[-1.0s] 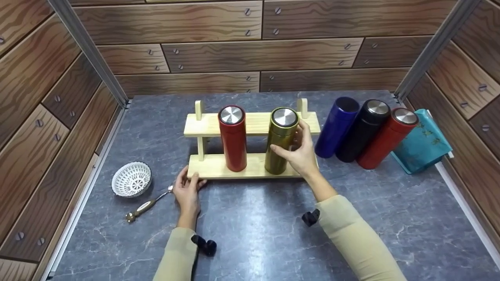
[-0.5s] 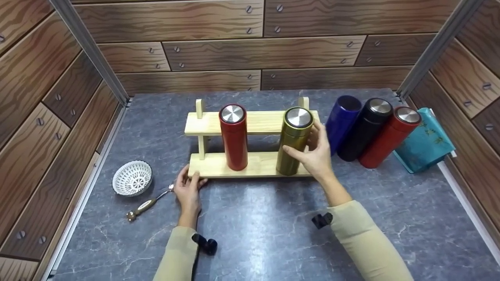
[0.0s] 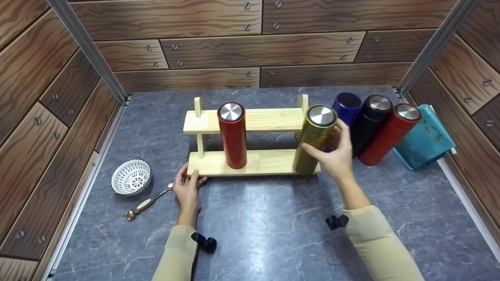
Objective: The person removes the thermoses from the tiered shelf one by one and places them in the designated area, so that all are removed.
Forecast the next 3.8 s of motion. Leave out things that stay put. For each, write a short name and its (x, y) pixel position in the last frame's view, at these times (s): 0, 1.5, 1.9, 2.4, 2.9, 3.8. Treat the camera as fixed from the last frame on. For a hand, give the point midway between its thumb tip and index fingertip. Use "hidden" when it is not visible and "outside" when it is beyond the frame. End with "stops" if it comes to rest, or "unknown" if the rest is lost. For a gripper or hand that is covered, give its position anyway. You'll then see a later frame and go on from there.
gold thermos with silver lid: (313, 140) (343, 144) stops
right hand: (323, 136) (352, 142) (352, 144) (360, 148) (370, 151) (342, 151)

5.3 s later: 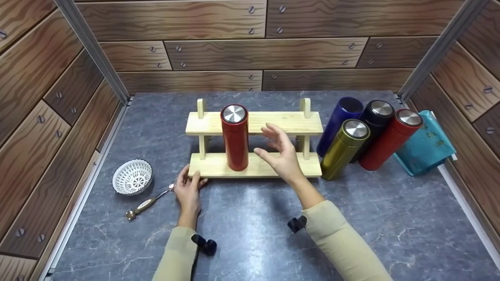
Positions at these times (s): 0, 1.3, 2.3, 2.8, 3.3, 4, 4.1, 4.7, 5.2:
red thermos with silver lid: (236, 138) (236, 140) (260, 145) (283, 149) (300, 157) (332, 169) (338, 170) (367, 169) (373, 161)
right hand: (268, 141) (244, 133) (269, 138) (292, 142) (312, 151) (347, 164) (353, 165) (382, 162) (387, 153)

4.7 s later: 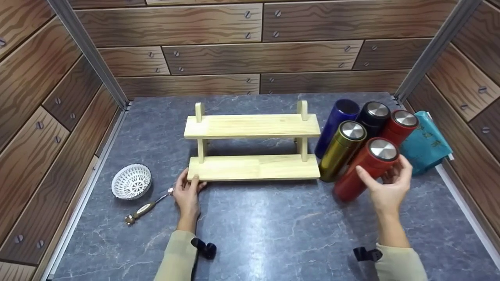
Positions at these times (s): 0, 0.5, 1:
red thermos with silver lid: (365, 170) (370, 162) (370, 157)
right hand: (380, 163) (384, 154) (383, 149)

